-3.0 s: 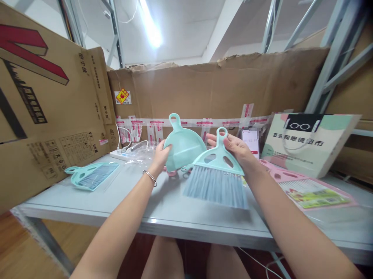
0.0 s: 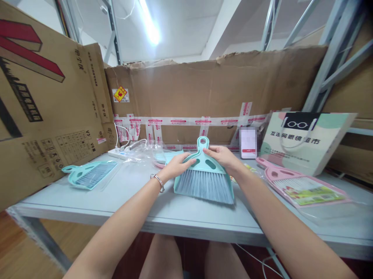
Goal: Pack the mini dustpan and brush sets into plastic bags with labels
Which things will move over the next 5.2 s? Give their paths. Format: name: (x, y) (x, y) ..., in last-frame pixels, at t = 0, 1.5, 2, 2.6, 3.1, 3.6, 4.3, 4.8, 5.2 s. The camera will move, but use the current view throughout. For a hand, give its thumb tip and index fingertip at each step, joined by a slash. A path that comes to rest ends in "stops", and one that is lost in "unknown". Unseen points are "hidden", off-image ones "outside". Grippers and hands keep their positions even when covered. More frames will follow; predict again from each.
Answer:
mint green dustpan: (203, 177) (193, 165) (192, 163) (188, 156) (189, 155) (189, 154) (202, 146) (191, 157) (192, 157)
mint green hand brush: (203, 172) (193, 163) (192, 160) (186, 152) (188, 150) (187, 150) (200, 141) (188, 153) (189, 151)
colorful paper label: hidden (236, 169) (231, 155) (192, 161) (191, 161) (190, 158) (203, 148) (195, 158) (194, 157)
clear plastic bag: hidden hidden hidden hidden hidden hidden (139, 154) (151, 150) (171, 137)
left hand: (197, 159)/(199, 158) (188, 156)/(187, 153) (186, 153)/(185, 152) (181, 145)/(182, 149) (187, 158)/(182, 146) (184, 153)/(181, 146) (159, 145)/(151, 139) (149, 147)/(150, 146) (173, 144)/(175, 146)
right hand: (199, 153)/(200, 153) (235, 161)/(242, 158) (233, 149)/(236, 151) (200, 150)/(204, 152) (202, 151)/(214, 145) (200, 152)/(201, 151) (207, 151)/(208, 146) (200, 159)/(198, 154) (200, 158)/(198, 153)

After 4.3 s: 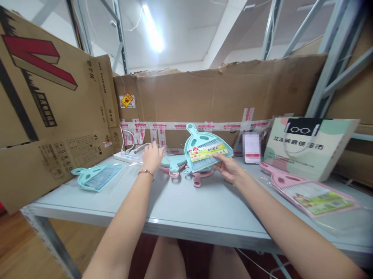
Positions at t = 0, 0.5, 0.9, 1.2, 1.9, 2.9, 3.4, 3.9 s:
mint green dustpan: (206, 150) (196, 161) (197, 161) (200, 155) (200, 153) (195, 156) (195, 161) (198, 153)
mint green hand brush: (205, 145) (193, 156) (194, 155) (197, 150) (198, 148) (194, 152) (194, 158) (197, 149)
colorful paper label: (208, 152) (200, 162) (199, 160) (201, 156) (202, 156) (197, 160) (196, 157) (198, 152)
clear plastic bag: (146, 157) (157, 153) (177, 141) (190, 141) (194, 144) (194, 151) (194, 159) (198, 154)
left hand: (165, 148)/(157, 143) (155, 150)/(156, 150) (179, 148)/(181, 150) (184, 152)/(186, 156) (188, 157)/(190, 160) (190, 159)/(186, 154) (186, 156)/(184, 157) (183, 151)/(182, 147)
right hand: (212, 155)/(213, 151) (205, 163)/(203, 158) (204, 162)/(203, 156) (206, 158)/(206, 154) (204, 157)/(205, 154) (209, 157)/(213, 159) (208, 162)/(206, 159) (212, 157)/(214, 157)

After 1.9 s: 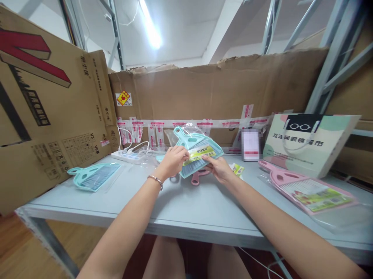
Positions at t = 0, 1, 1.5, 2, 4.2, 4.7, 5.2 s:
mint green dustpan: (198, 152) (193, 155) (193, 160) (196, 152) hidden (314, 187) (300, 184)
mint green hand brush: (195, 146) (193, 151) (192, 157) (195, 148) hidden (307, 180) (295, 178)
colorful paper label: (199, 154) (196, 159) (194, 156) (196, 151) hidden (322, 190) (308, 191)
clear plastic bag: (191, 143) (192, 149) (192, 158) (196, 153) hidden (318, 190) (303, 189)
mint green dustpan: (161, 158) (161, 158) (161, 158) (161, 158) (161, 158) (161, 158) (177, 159)
left hand: (186, 156)/(187, 159) (187, 158)/(183, 153) (184, 155)/(182, 156) (181, 150)/(179, 146) (186, 151)/(184, 149) (174, 155)/(175, 152) (181, 164)/(176, 167)
right hand: (202, 156)/(203, 152) (207, 155)/(211, 157) (206, 161)/(204, 158) (210, 156)/(213, 155) unknown

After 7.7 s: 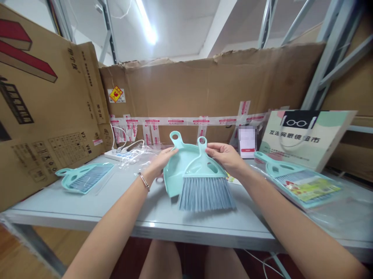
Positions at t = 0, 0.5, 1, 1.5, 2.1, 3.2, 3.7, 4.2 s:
mint green dustpan: (181, 167) (201, 185) (199, 184) (189, 179) (184, 175) (196, 184) (199, 187) (198, 189)
mint green hand brush: (204, 177) (202, 179) (201, 179) (236, 170) (205, 176) (198, 179) (199, 182) (198, 184)
left hand: (181, 150)/(182, 150) (196, 165)/(200, 163) (196, 165)/(200, 162) (187, 157)/(189, 158) (187, 155)/(189, 156) (194, 164)/(198, 159) (194, 162)/(199, 166) (193, 161)/(194, 170)
right hand: (203, 153)/(201, 148) (198, 151)/(199, 148) (199, 151)/(201, 150) (244, 126)/(244, 139) (204, 145)/(200, 140) (196, 149)/(198, 144) (194, 155)/(192, 155) (192, 158)/(192, 159)

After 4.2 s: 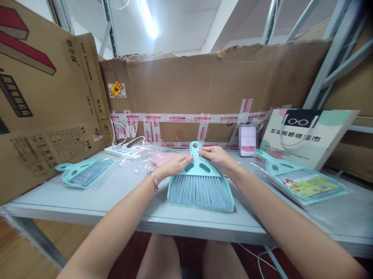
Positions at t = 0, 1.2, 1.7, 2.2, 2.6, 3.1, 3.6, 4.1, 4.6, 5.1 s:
mint green dustpan: (200, 184) (192, 174) (192, 172) (190, 162) (188, 155) (191, 150) (205, 148) (210, 145) (200, 153) (191, 160)
mint green hand brush: (200, 180) (192, 171) (191, 169) (188, 158) (186, 150) (188, 144) (202, 142) (207, 140) (196, 148) (187, 156)
colorful paper label: hidden (231, 168) (231, 166) (198, 159) (192, 159) (192, 152) (206, 149) (211, 146) (203, 152) (194, 157)
clear plastic bag: (139, 156) (139, 156) (139, 156) (139, 156) (139, 156) (139, 156) (133, 156) (157, 152) (154, 154) (172, 141)
left hand: (195, 158)/(195, 166) (187, 152)/(189, 156) (187, 153)/(188, 156) unknown
right hand: (194, 154)/(194, 155) (232, 157)/(237, 157) (232, 158)/(234, 155) (203, 157)/(203, 154) (198, 155)/(204, 154) (199, 149)/(199, 147) (208, 151)/(210, 143) (212, 149)/(213, 141) (206, 153)/(205, 147) (199, 157)/(196, 152)

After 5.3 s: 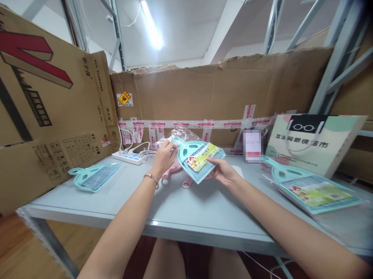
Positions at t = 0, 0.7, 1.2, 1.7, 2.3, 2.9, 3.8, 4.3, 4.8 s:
mint green dustpan: (199, 159) (202, 157) (199, 156) (199, 163) (195, 157) (200, 151) (201, 149) (196, 146) (198, 153)
mint green hand brush: (195, 154) (199, 152) (196, 151) (198, 158) (195, 154) (199, 147) (201, 145) (198, 141) (198, 149)
colorful paper label: (202, 157) (204, 157) (201, 156) (198, 163) (197, 156) (202, 152) (201, 150) (195, 149) (197, 159)
clear plastic bag: (177, 142) (193, 146) (193, 149) (196, 157) (196, 156) (200, 154) (201, 151) (195, 148) (198, 154)
left hand: (176, 149)/(178, 151) (194, 160)/(195, 159) (195, 160)/(191, 155) (190, 161)/(187, 160) (184, 161)/(185, 158) (185, 151)/(181, 146) (190, 159)/(188, 156) (181, 150)/(176, 150) (190, 164)/(187, 153)
right hand: (205, 160)/(203, 155) (206, 159)/(205, 154) (207, 158)/(206, 155) (209, 160)/(206, 160) (212, 162)/(208, 156) (214, 159)/(213, 155) (213, 155)/(213, 154) (206, 161)/(221, 137) (208, 165)/(208, 152)

